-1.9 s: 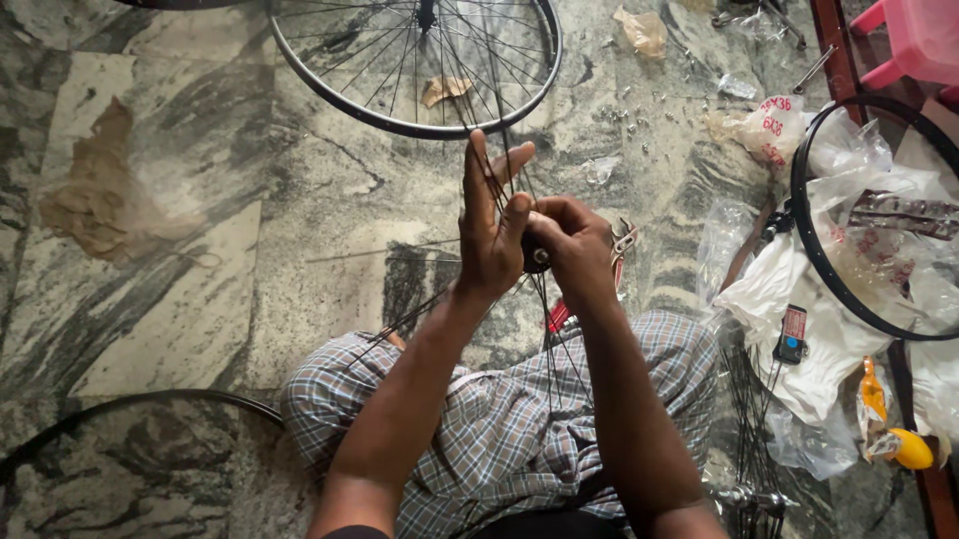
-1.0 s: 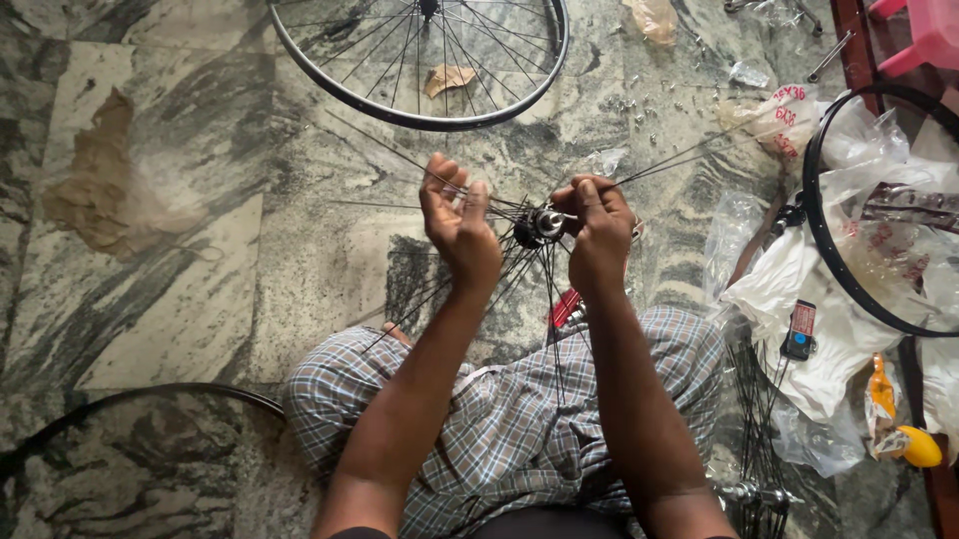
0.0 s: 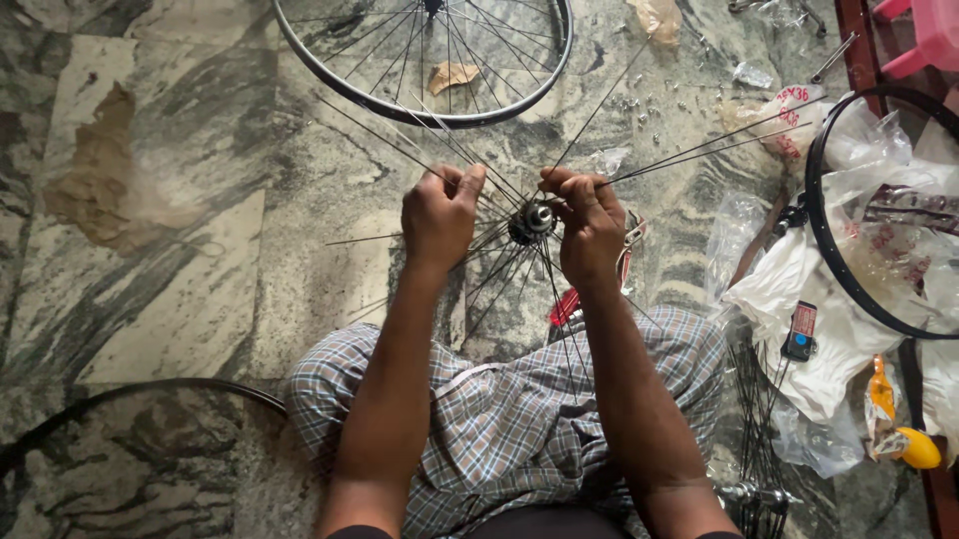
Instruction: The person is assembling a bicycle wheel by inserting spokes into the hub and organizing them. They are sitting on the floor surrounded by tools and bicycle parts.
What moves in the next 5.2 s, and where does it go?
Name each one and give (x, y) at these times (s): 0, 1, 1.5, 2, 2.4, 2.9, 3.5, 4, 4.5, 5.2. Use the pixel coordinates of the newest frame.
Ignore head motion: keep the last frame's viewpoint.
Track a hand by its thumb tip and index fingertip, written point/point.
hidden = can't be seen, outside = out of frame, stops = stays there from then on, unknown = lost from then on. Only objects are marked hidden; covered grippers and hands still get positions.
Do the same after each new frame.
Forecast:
black bicycle wheel hub: (532, 222) (531, 220) (537, 226) (525, 213) (531, 220) (546, 219) (538, 187) (550, 168) (540, 157) (531, 170)
bunch of thin black spokes: (514, 232) (528, 249) (542, 247) (534, 251) (539, 253) (554, 243) (539, 224) (544, 211) (543, 204) (533, 213)
left hand: (474, 170)/(463, 184) (517, 168)/(474, 130) (518, 181)/(497, 125) (551, 223)/(534, 169) (538, 244)/(530, 214) (564, 241)/(542, 200) (549, 215)/(538, 159) (538, 191)/(527, 157) (553, 176)/(516, 136) (547, 169)/(546, 137)
right hand: (588, 178)/(569, 185) (558, 191)/(570, 145) (566, 178)/(573, 145) (580, 167)/(571, 156) (585, 164)/(576, 150) (621, 143)/(625, 115) (611, 132)/(613, 97) (645, 108)/(640, 103) (616, 100)/(639, 85) (595, 152)/(647, 96)

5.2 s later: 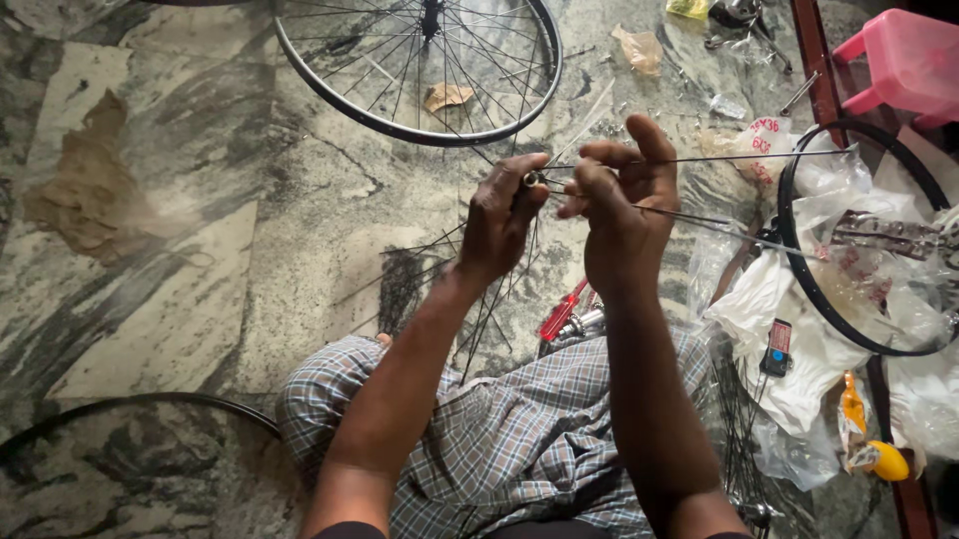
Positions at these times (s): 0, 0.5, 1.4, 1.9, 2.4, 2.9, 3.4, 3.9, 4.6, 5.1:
black bicycle wheel hub: (529, 186) (535, 209) (569, 199) (583, 200) (574, 222) (572, 217) (556, 214) (540, 215) (547, 212) (547, 201)
bunch of thin black spokes: (532, 225) (537, 242) (552, 247) (558, 250) (564, 269) (563, 265) (539, 256) (527, 258) (536, 258) (534, 250)
single black spoke: hidden hidden hidden hidden hidden (628, 97) (589, 118) (563, 161) (659, 100) (689, 183)
left hand: (544, 184)/(543, 156) (555, 202)/(560, 184) (587, 180)/(592, 176) (599, 174)/(603, 175) (587, 200)/(602, 194) (578, 189)/(589, 180) (561, 200)/(568, 183) (539, 196)/(552, 182) (555, 198)/(561, 183) (552, 182)/(555, 164)
right hand: (592, 166)/(637, 118) (629, 185)/(627, 183) (643, 196)/(662, 148) (768, 102)/(756, 89) (646, 137)/(638, 118) (601, 155)/(604, 124) (576, 144)/(568, 122) (561, 164)/(551, 156) (617, 118)/(595, 112) (567, 282)/(561, 273)

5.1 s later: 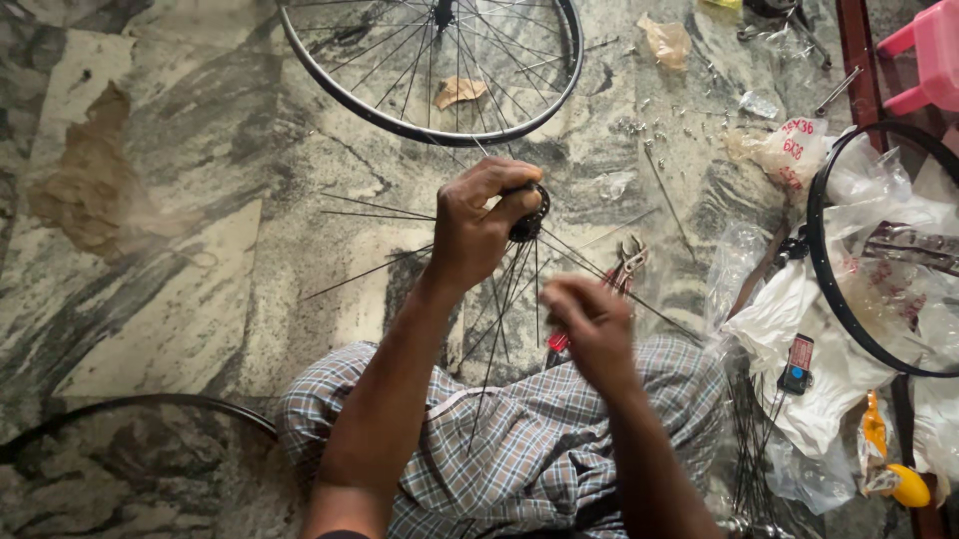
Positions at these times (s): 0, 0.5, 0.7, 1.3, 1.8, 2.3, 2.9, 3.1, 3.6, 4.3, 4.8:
black bicycle wheel hub: (527, 213) (524, 215) (535, 222) (535, 220) (538, 223) (534, 223) (526, 213) (528, 220) (528, 215) (548, 237) (488, 215)
bunch of thin black spokes: (512, 265) (513, 252) (519, 268) (514, 274) (515, 272) (512, 272) (557, 212) (556, 215) (510, 286) (506, 290) (517, 232)
left hand: (534, 192)/(537, 173) (533, 197)/(536, 178) (543, 206)/(548, 186) (543, 200)/(552, 183) (540, 198)/(550, 181) (534, 204)/(548, 189) (529, 194)/(538, 182) (528, 196)/(538, 182) (527, 194)/(542, 181) (550, 194)/(566, 205) (473, 187)/(498, 178)
right hand: (552, 294)/(547, 283) (627, 229)/(621, 213) (582, 215)/(591, 187) (632, 185)/(633, 156) (596, 221)/(588, 224) (568, 187)/(562, 184) (643, 174)/(646, 152) (592, 177)/(588, 159) (581, 193)/(573, 184) (505, 267)/(530, 231) (507, 264)/(492, 258)

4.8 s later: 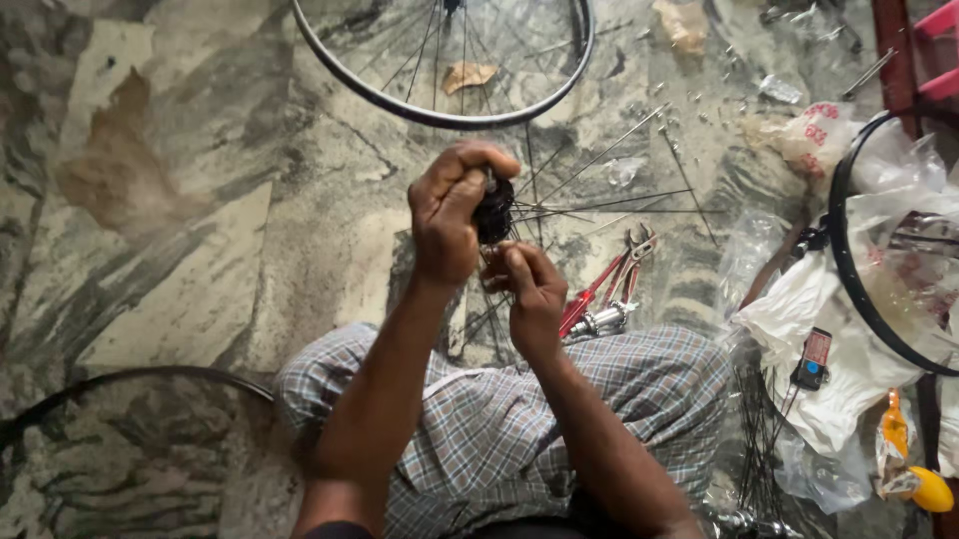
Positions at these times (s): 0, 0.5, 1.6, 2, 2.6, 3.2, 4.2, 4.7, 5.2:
black bicycle wheel hub: (493, 207) (461, 226) (455, 225) (443, 225) (472, 239) (476, 237) (487, 234) (488, 226) (516, 241)
bunch of thin black spokes: (524, 225) (493, 252) (525, 226) (530, 222) (499, 271) (503, 286) (496, 291) (488, 284) (507, 324)
left hand: (478, 178)/(504, 168) (440, 208)/(463, 199) (454, 193)/(452, 200) (434, 181)/(439, 188) (471, 183)/(474, 192) (515, 223)/(486, 204) (504, 196)/(497, 198) (521, 199)/(510, 199) (559, 245)/(551, 232)
right hand: (515, 256)/(500, 249) (507, 254)/(509, 252) (615, 202)/(614, 193) (632, 187)/(618, 200) (474, 208)/(492, 217) (565, 200)/(552, 200) (517, 208)/(518, 192) (519, 285)/(502, 299) (587, 187)/(518, 181)

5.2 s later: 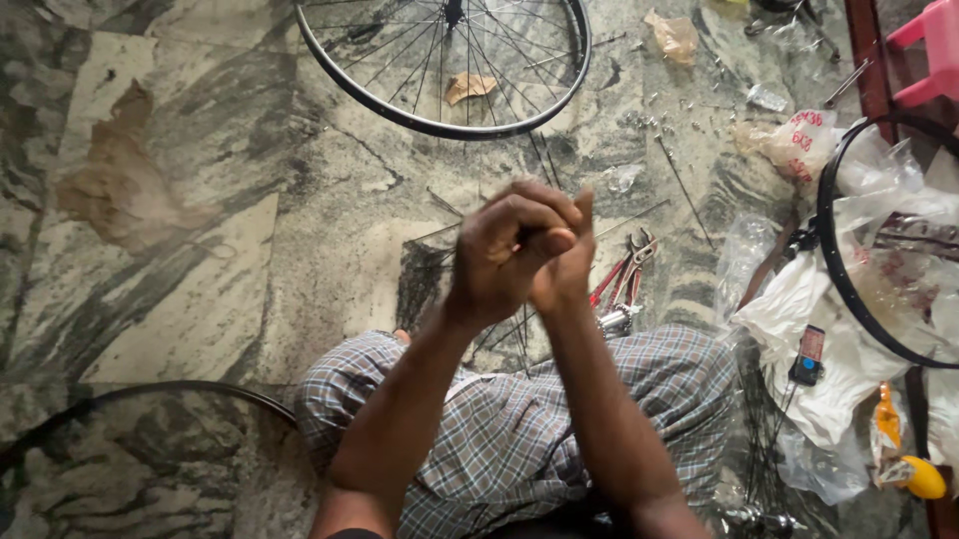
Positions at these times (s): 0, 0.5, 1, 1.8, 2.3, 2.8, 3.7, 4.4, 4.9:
black bicycle wheel hub: (526, 240) (543, 251) (544, 263) (548, 244) (547, 245) (544, 238) (551, 243) stops
bunch of thin black spokes: (517, 322) (648, 144) (563, 224) (636, 248) (610, 261) (576, 271) (495, 360) stops
left hand: (575, 239)/(565, 227) (554, 255)/(537, 237) (577, 266)/(573, 227) (571, 281)/(564, 231) (574, 273)/(564, 221) (578, 264)/(557, 187) (574, 260)/(557, 177) (564, 257)/(562, 184) (571, 267)/(571, 224)
right hand: (590, 187)/(524, 183) (579, 199)/(603, 154) (601, 192)/(634, 145) (633, 191)/(605, 183) (595, 187)/(578, 171) (601, 198)/(658, 141) (600, 192)/(642, 132) (576, 189)/(603, 139) (588, 186)/(589, 157)

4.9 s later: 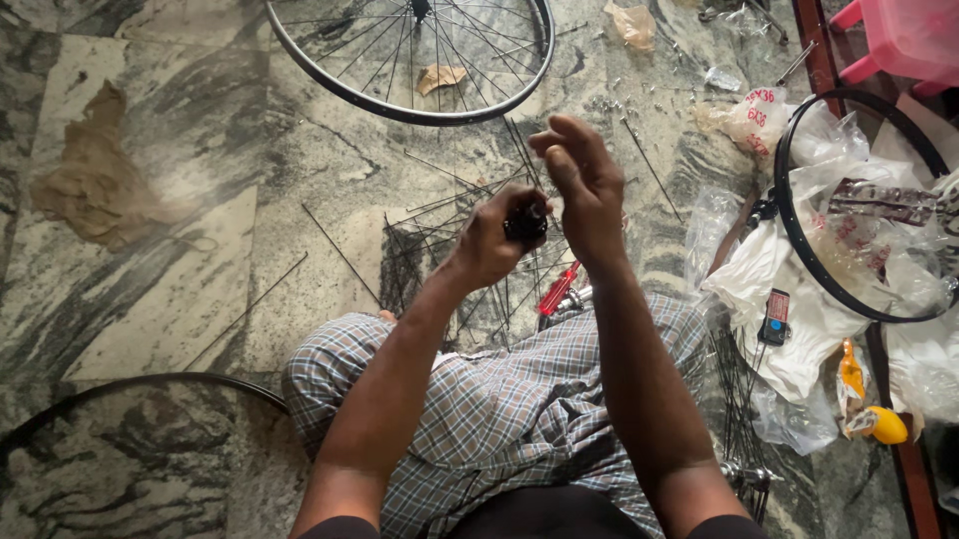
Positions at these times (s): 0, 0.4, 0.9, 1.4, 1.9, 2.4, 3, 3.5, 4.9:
black bicycle wheel hub: (524, 223) (523, 222) (513, 207) (508, 204) (498, 212) (503, 225) (483, 210) (509, 257) (809, 271)
left hand: (546, 237)/(543, 196) (535, 237)/(540, 189) (521, 212)/(522, 171) (521, 211)/(524, 172) (496, 194)/(506, 185) (499, 181)/(510, 194) (456, 165)/(482, 178) (507, 213)/(510, 220) (748, 274)/(740, 271)
right hand: (553, 153)/(553, 127) (566, 161)/(557, 147) (550, 220)/(543, 201) (518, 255)/(521, 232) (538, 192)/(522, 183) (518, 192)/(519, 174) (498, 268)/(494, 246) (518, 252)/(517, 234) (796, 276)/(804, 275)

